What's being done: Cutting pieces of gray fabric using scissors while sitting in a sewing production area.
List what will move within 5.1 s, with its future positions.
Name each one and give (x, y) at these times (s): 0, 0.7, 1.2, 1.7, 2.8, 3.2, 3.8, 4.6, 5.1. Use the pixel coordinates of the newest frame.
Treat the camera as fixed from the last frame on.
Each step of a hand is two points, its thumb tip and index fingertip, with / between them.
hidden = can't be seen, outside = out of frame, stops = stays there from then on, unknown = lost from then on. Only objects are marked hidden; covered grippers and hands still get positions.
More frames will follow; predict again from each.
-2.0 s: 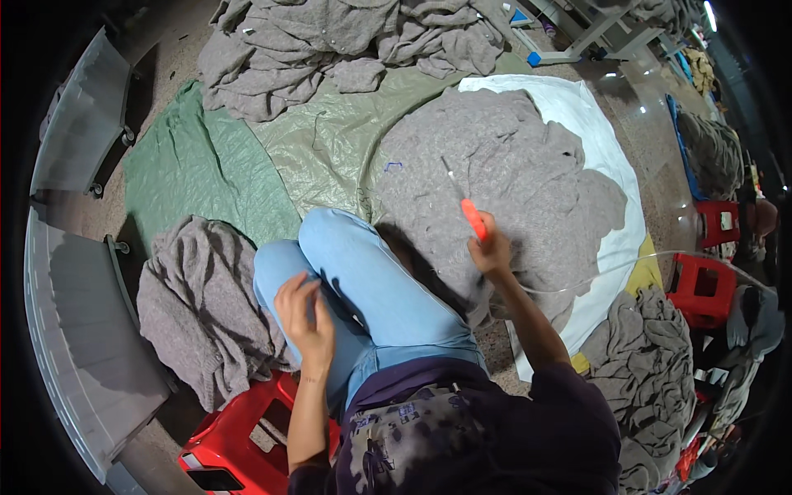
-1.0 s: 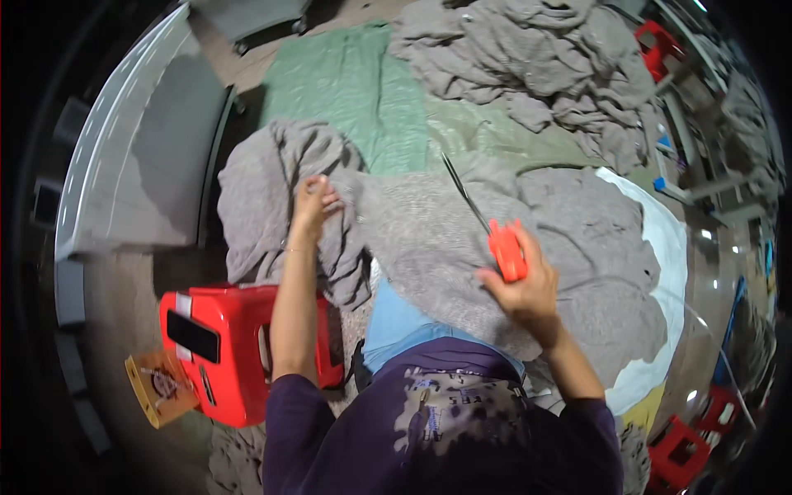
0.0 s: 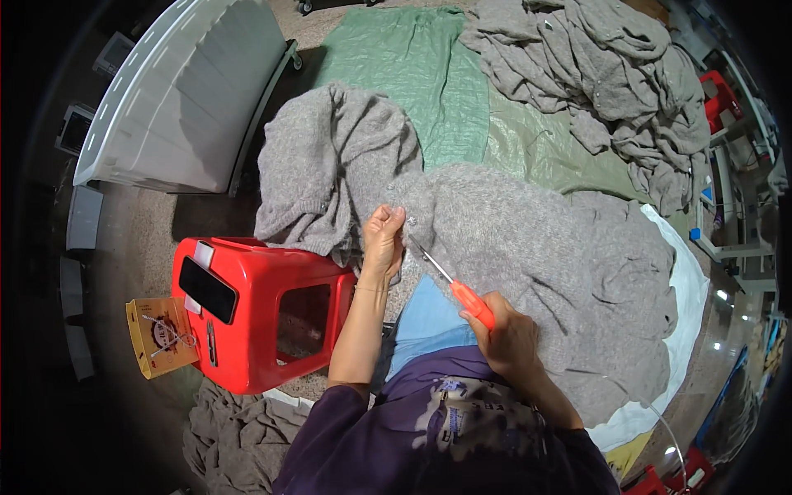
orange-handled tool: (470, 302) (482, 322) (495, 341) (602, 309) (597, 322) (607, 336) hidden (568, 324) (498, 279)
gray knit cardigan: (485, 235) (495, 240) (492, 246) (500, 251) (538, 287) (545, 299) (680, 197) (501, 250) (504, 236)
left hand: (401, 208)/(396, 213) (406, 234)/(414, 230) (398, 242)/(399, 232) (506, 326)/(518, 323) (536, 249)/(533, 226) (535, 233)/(551, 221) unknown
right hand: (471, 314)/(487, 309) (484, 334)/(499, 326) (493, 354)/(512, 346) (578, 312)/(589, 292) (567, 330)/(592, 304) (598, 355)/(613, 334) unknown

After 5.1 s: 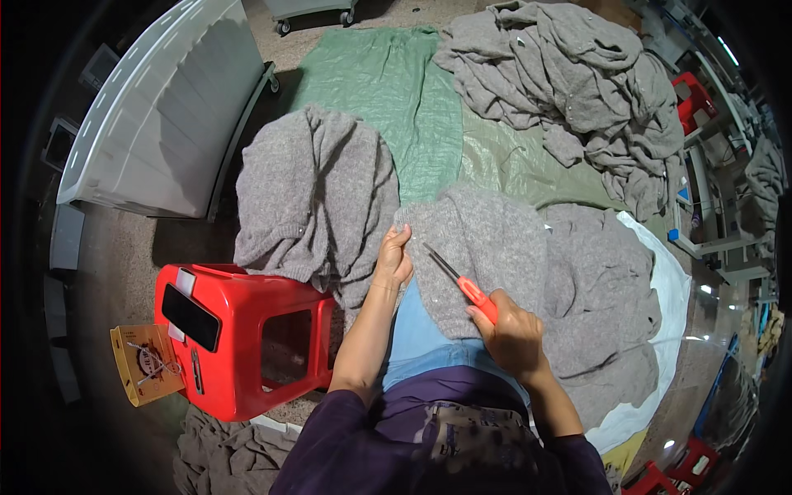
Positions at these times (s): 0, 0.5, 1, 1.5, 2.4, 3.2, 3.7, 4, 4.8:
orange-handled tool: (476, 297) (482, 308) (503, 350) (492, 354) (595, 327) (637, 323) (626, 297) (606, 325) (508, 322)
gray knit cardigan: (480, 254) (478, 256) (477, 260) (477, 263) (499, 275) (400, 102) (280, 196) (320, 193) (320, 193)
left hand: (410, 224)/(414, 211) (398, 225)/(409, 221) (424, 277)/(424, 262) (418, 276)/(420, 261) (432, 274)/(420, 255) (152, 25)/(142, 10) (156, 244)/(153, 247) (290, 201)/(279, 183) (433, 291)/(435, 278)
right hand: (473, 312)/(495, 303) (480, 322)/(502, 323) (502, 362)/(520, 359) (493, 365)/(513, 360) (570, 332)/(571, 334) (632, 320)/(623, 315) (620, 303)/(625, 299) (584, 334)/(617, 326) (513, 336)/(515, 322)

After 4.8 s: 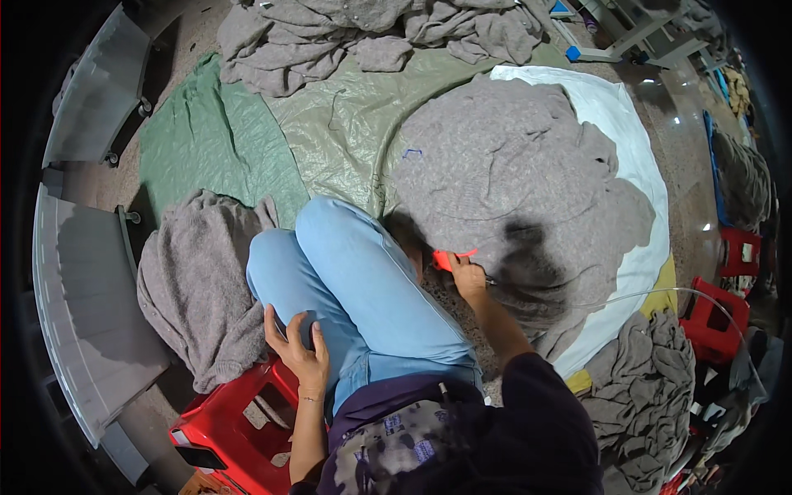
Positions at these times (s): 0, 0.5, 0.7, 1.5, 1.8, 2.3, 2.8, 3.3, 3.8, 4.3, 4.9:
orange-handled tool: (445, 260) (598, 295) (638, 362) (704, 375) (594, 317) (393, 303) (441, 305) (334, 323) (342, 330) (351, 339) (467, 316)
gray knit cardigan: (514, 198) (516, 244) (536, 264) (339, 265) (353, 275) (327, 253) (340, 255) (340, 235) (338, 244) (335, 250) (334, 271)
left hand: (311, 325)/(301, 316) (460, 264)/(456, 227) (475, 236)/(468, 206) (271, 353)/(285, 320) (343, 356)/(342, 346) (213, 255)/(214, 231) (269, 265)/(283, 270) (263, 272)/(262, 272) (263, 275)/(262, 268) (268, 289)/(268, 276) (303, 308)/(279, 298)
right hand: (459, 269)/(453, 255) (557, 322)/(564, 284) (577, 379)/(592, 335) (661, 385)/(674, 351) (578, 341)/(578, 310) (401, 308)/(389, 276) (436, 313)/(434, 283) (348, 334)/(363, 325) (346, 344)/(369, 333) (359, 353)/(383, 342) (443, 334)/(457, 320)

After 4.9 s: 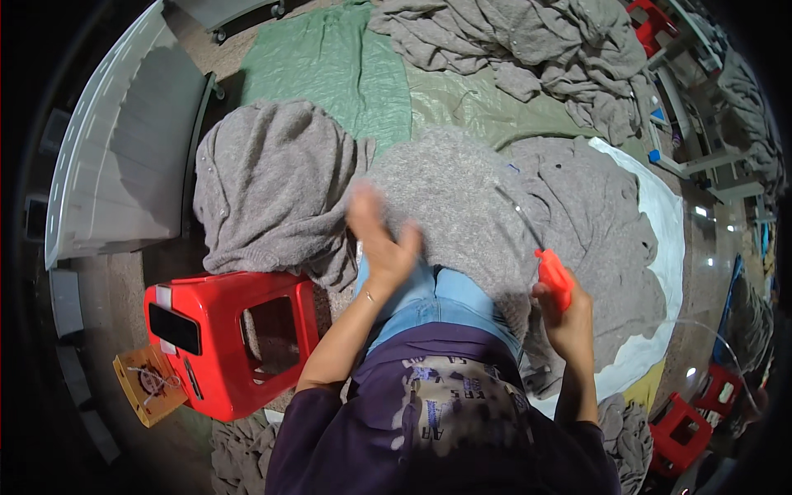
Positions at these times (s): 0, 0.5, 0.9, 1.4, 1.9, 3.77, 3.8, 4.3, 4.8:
orange-handled tool: (554, 278) (548, 276) (532, 274) (549, 303) (574, 159) (472, 320) (469, 320) (520, 277) (527, 258)
gray knit cardigan: (452, 208) (419, 220) (421, 217) (431, 212) (436, 220) (438, 209) (438, 209) (446, 216) (446, 215)
left hand: (403, 228)/(390, 206) (280, 214)/(280, 202) (282, 205)/(278, 209) (414, 249)/(402, 221) (316, 144)/(318, 143) (366, 237)/(368, 234) (365, 237)/(368, 233) (426, 289)/(426, 288) (363, 203)/(356, 166)
right hand: (533, 286)/(543, 282) (518, 295)/(542, 266) (503, 299)/(522, 264) (539, 320)/(537, 300) (555, 192)/(561, 161) (476, 334)/(492, 322) (474, 334)/(491, 322) (500, 293)/(510, 285) (516, 264)/(524, 252)

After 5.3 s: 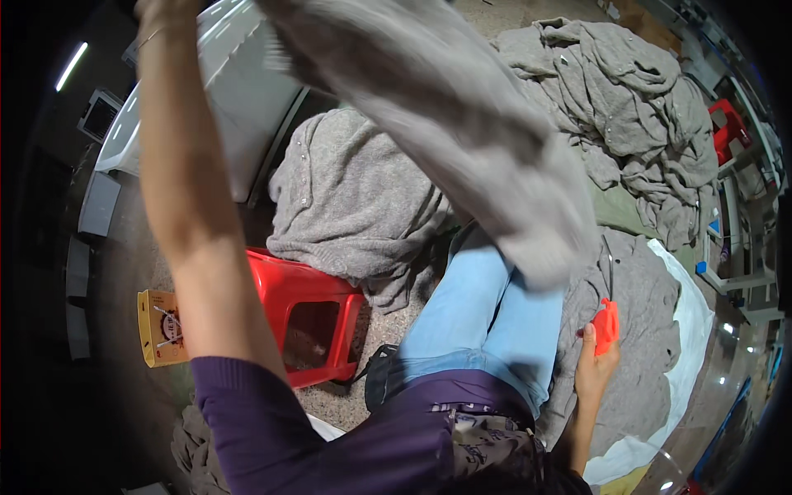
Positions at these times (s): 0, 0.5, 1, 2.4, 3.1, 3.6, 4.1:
orange-handled tool: (605, 325) (639, 357) (604, 315) hidden (642, 412) (561, 274) (584, 318)
gray knit cardigan: (452, 130) (381, 196) stops
gray knit cardigan: (625, 309) (625, 309) (625, 309) (710, 291) (533, 297) (515, 270) (523, 278)
left hand: outside (271, 201)/(276, 187) (450, 266)/(451, 263) (629, 26)/(639, 38) (461, 259)/(463, 263) (472, 204)/(454, 180) (442, 223)/(459, 223)
right hand: (600, 335)/(610, 323) (628, 357)/(644, 354) (591, 327)/(617, 322) unknown

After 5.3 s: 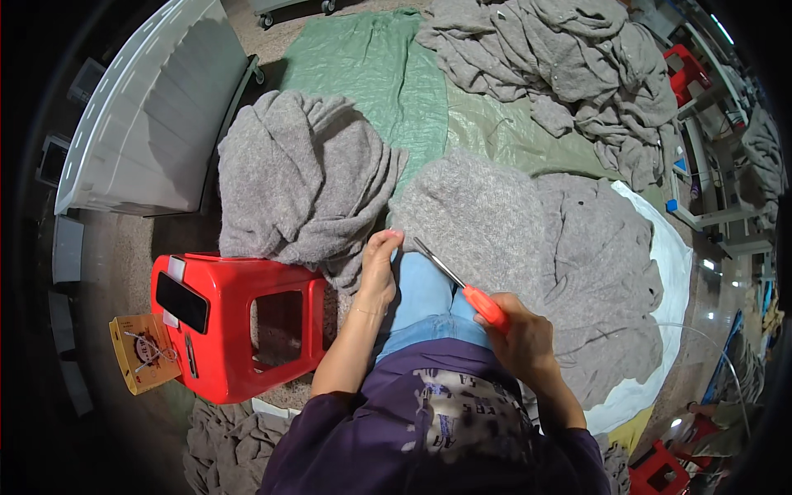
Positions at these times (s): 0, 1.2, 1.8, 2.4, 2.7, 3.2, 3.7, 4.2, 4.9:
orange-handled tool: (484, 306) (501, 313) (520, 345) (487, 337) (509, 358) (584, 309) (555, 316) (531, 345) (563, 242)
gray knit cardigan: (470, 223) (472, 227) (471, 237) (466, 242) (462, 243) (487, 241) (436, 225) (466, 249) (480, 242)
left hand: (395, 229)/(399, 226) (418, 236)/(427, 237) (457, 300)/(459, 285) (442, 312)/(424, 270) (426, 303)/(424, 284) (494, 323)/(517, 310) (232, 144)/(243, 133) (387, 257)/(399, 256) (380, 166)/(397, 179)
right hand: (484, 317)/(494, 308) (497, 326)/(513, 325) (516, 358)/(530, 350) (500, 353)/(511, 343) (520, 371)/(534, 362) (573, 317)/(587, 296) (527, 332)/(563, 297) (522, 346)/(542, 322) (551, 249)/(560, 237)

